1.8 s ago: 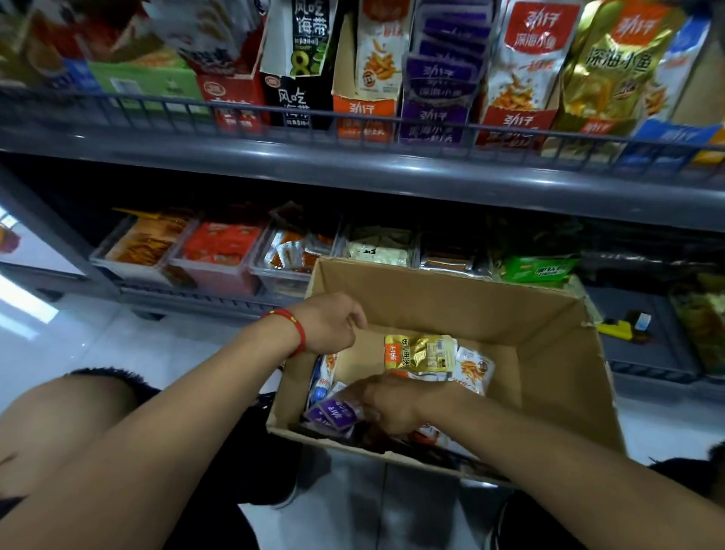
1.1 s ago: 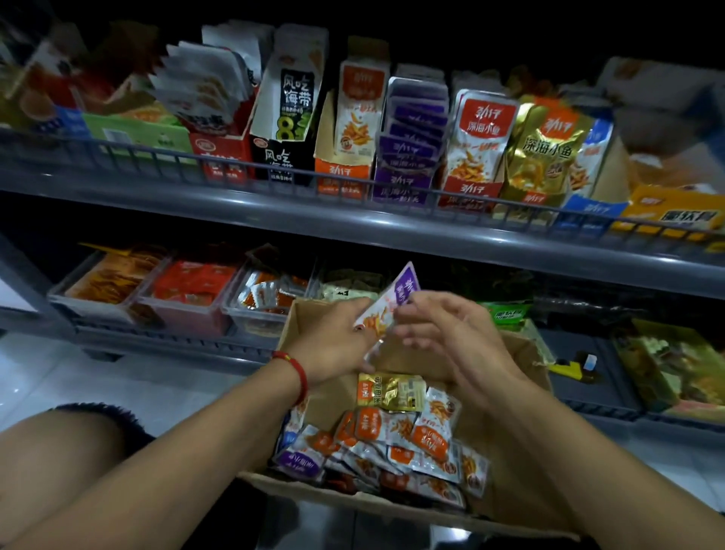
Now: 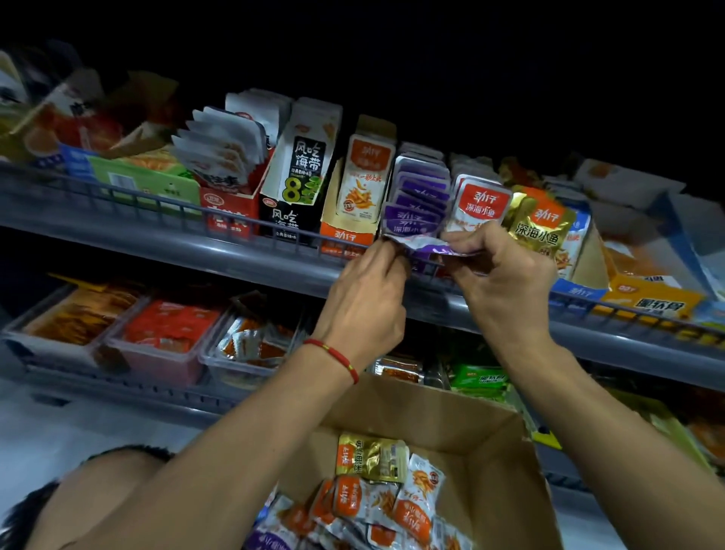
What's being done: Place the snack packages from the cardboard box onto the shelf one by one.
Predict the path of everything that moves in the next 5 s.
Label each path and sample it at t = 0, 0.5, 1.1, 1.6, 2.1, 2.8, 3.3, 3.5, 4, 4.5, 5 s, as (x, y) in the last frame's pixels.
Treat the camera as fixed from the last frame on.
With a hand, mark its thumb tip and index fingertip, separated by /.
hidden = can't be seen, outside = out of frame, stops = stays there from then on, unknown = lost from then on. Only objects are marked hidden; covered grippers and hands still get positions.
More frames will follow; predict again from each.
purple and white snack packet: (428, 245) (421, 223) (407, 230) (407, 230) (407, 230) (407, 230) (407, 230) (407, 230) (407, 230) (407, 230) hidden
purple and white snack packet: (273, 530) (273, 530) (273, 530) (273, 530) (263, 547) (383, 446) (424, 365) (446, 312) (412, 247) (416, 230) (415, 220)
left hand: (389, 301)/(399, 273) (393, 306)/(404, 279) (385, 311)/(400, 287) (365, 354)/(379, 357) outside/(287, 527) (383, 440)/(398, 442) (398, 395)/(400, 353) (375, 320)/(388, 302) (368, 294)/(390, 280) (370, 296)/(393, 282) (377, 291)/(396, 275)
right hand: (442, 259)/(460, 246) (426, 234)/(445, 203) (431, 231)/(427, 215) (438, 358)/(428, 346) (395, 518)/(382, 500) (383, 436)/(371, 447) (444, 368)/(443, 349) (463, 320)/(463, 304) (441, 259)/(437, 243) (437, 244)/(443, 229) (427, 215)/(439, 202)

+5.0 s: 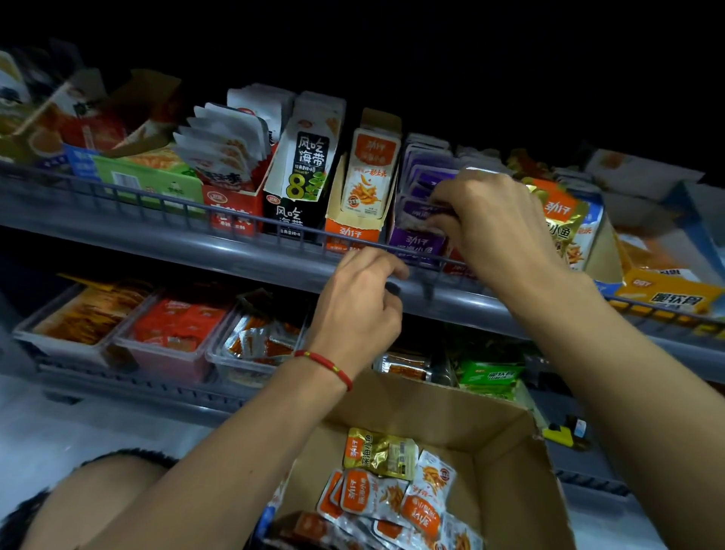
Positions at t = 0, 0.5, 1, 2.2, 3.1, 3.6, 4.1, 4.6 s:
orange and white snack packet: hidden hidden hidden hidden (423, 374) (395, 115) (369, 176) (366, 178)
left hand: (383, 289)/(402, 272) (377, 285)/(397, 270) (385, 288)/(400, 243) (364, 493)/(367, 488) (393, 393)/(406, 374) (356, 270)/(372, 220) (368, 271)/(378, 223) (369, 275)/(375, 222)
right hand: (434, 210)/(445, 197) (433, 223)/(435, 216) (435, 220)/(447, 203) (444, 501)/(430, 471) (464, 362)/(460, 353) (424, 81)/(427, 76) (365, 148)/(374, 142) (368, 136)/(376, 124)

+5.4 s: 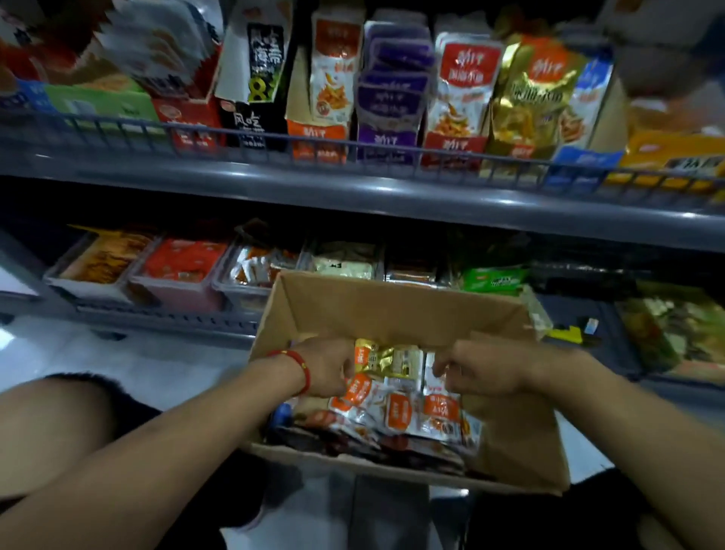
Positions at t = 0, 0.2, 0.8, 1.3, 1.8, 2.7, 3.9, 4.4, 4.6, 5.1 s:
blue and white snack packet: hidden hidden (324, 400) (373, 322) (407, 273) (646, 50) (587, 102) (583, 113) (585, 107) (585, 107)
left hand: (346, 386)/(331, 378) (326, 430)/(326, 412) (322, 376)/(327, 374) (365, 306)/(376, 289) (379, 270)/(383, 268) (399, 234)/(402, 224) (382, 251)/(393, 237) (390, 259)/(401, 245) (411, 298)/(417, 291) (421, 472)/(423, 458)
right hand: (442, 385)/(431, 374) (436, 390)/(425, 372) (424, 381)/(414, 367) (408, 319)/(398, 293) (452, 264)/(441, 278) outside/(704, 0) (581, 98)/(590, 43) (599, 90)/(609, 40) (590, 109)/(584, 96) (456, 337)/(448, 331)

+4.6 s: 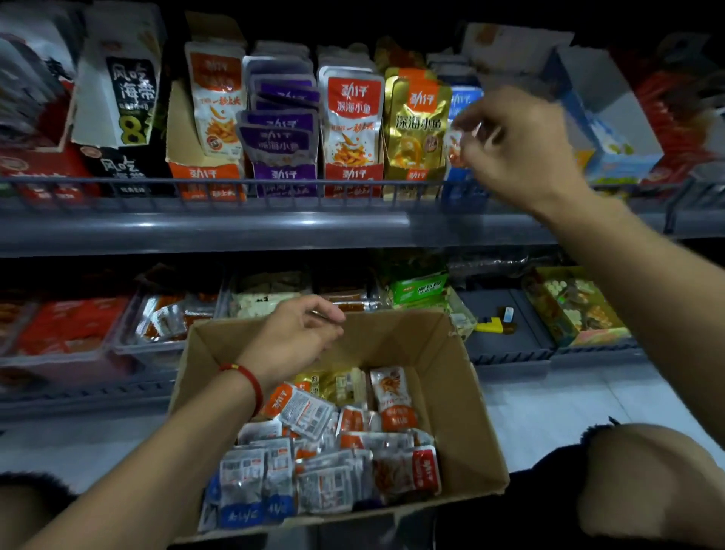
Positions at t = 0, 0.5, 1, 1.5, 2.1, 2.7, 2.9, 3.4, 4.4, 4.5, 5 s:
blue and white snack packet: hidden hidden (394, 407) (391, 327) (512, 151) (473, 131) (472, 130) (470, 126) (466, 121) stops
orange and white snack packet: (300, 411) (300, 411) (300, 411) (300, 411) (300, 411) (300, 411) (300, 411) (300, 411) (300, 411) (300, 411) (319, 377)
left hand: (337, 329)/(342, 321) (378, 503)/(379, 487) (364, 395)/(362, 400) (371, 317)/(367, 283) (369, 314)/(374, 287) (350, 307)/(359, 282) (348, 307)/(357, 283) (347, 306)/(354, 282) (344, 359)/(354, 352) (340, 388)/(349, 380) (336, 424)/(314, 402)
right hand: (465, 135)/(459, 123) (388, 360)/(380, 354) (395, 349)/(391, 350) (405, 296)/(398, 289) (563, 121)/(557, 118) (485, 99)/(481, 81) (481, 134)/(481, 83) (474, 131)/(480, 81) (428, 243)/(418, 230) (398, 305)/(385, 293) (382, 333)/(369, 324)

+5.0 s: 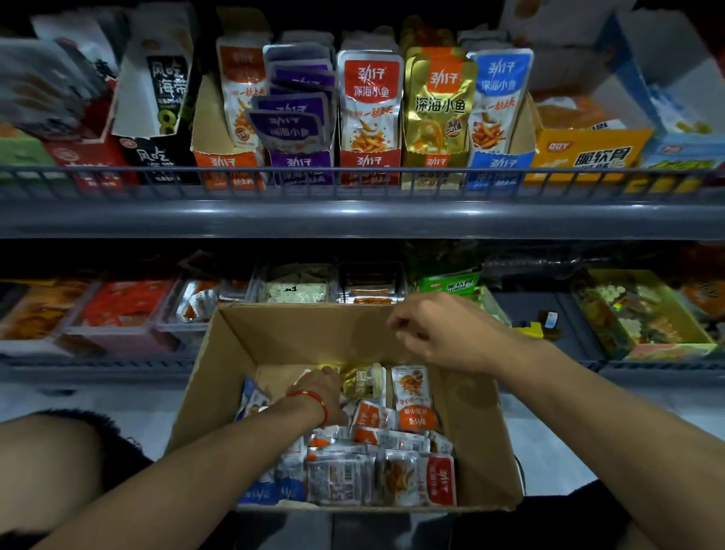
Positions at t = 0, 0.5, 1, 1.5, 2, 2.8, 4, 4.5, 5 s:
orange and white snack packet: (334, 371) (354, 332) (327, 180) (222, 62) (240, 99) stops
orange and white snack packet: (413, 399) (413, 399) (413, 399) (413, 399) (413, 399) (413, 399) (370, 358) (349, 264) (251, 147)
left hand: (349, 415)/(331, 391) (324, 334)/(344, 325) (244, 217)/(258, 214) (195, 198)/(174, 179) (172, 197)/(159, 176) (336, 353)/(344, 353) (366, 322)/(366, 293) (279, 269)/(296, 262) (163, 182)/(195, 169)
right hand: (395, 327)/(384, 317) (396, 338)/(393, 338) (388, 157)/(378, 162) (219, 2)/outside (229, 53)/(239, 39) (370, 324)/(362, 325) (409, 308)/(375, 285) (376, 250)/(378, 251) (260, 90)/(252, 91)

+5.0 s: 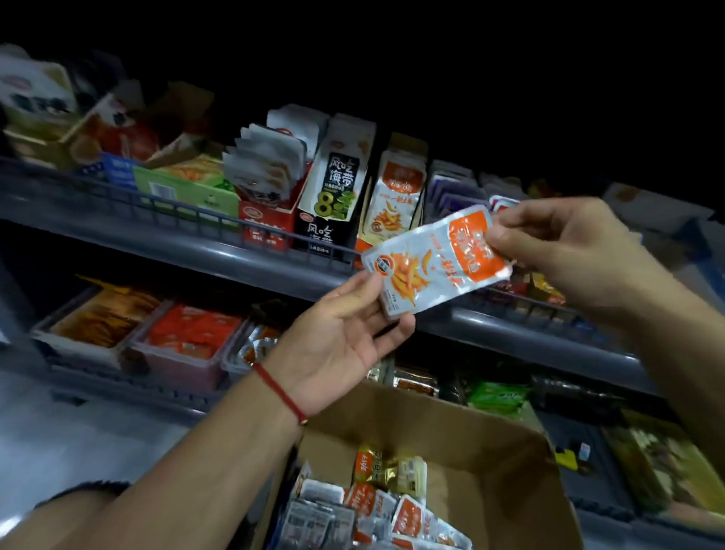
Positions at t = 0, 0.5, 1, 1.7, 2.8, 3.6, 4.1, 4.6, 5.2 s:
orange and white snack packet: (436, 261) (403, 176) (394, 207) stops
gold snack packet: (390, 472) (390, 472) (390, 472) (390, 472) (428, 461) (488, 398) (555, 360) (587, 253) (585, 267)
left hand: (382, 279)/(400, 271) (350, 270)/(369, 265) (353, 282)/(363, 277) (381, 376)/(390, 379) (406, 435)/(402, 440) (465, 376)/(466, 386) (460, 369)/(467, 373) (445, 363)/(451, 357) (426, 425)/(434, 423)
right hand: (486, 236)/(485, 238) (418, 123)/(419, 113) (399, 166)/(403, 154) (447, 305)/(432, 304) (479, 446)/(467, 430) (509, 419)/(493, 419) (593, 347)/(592, 333) (621, 232)/(620, 214) (571, 335)/(561, 316)

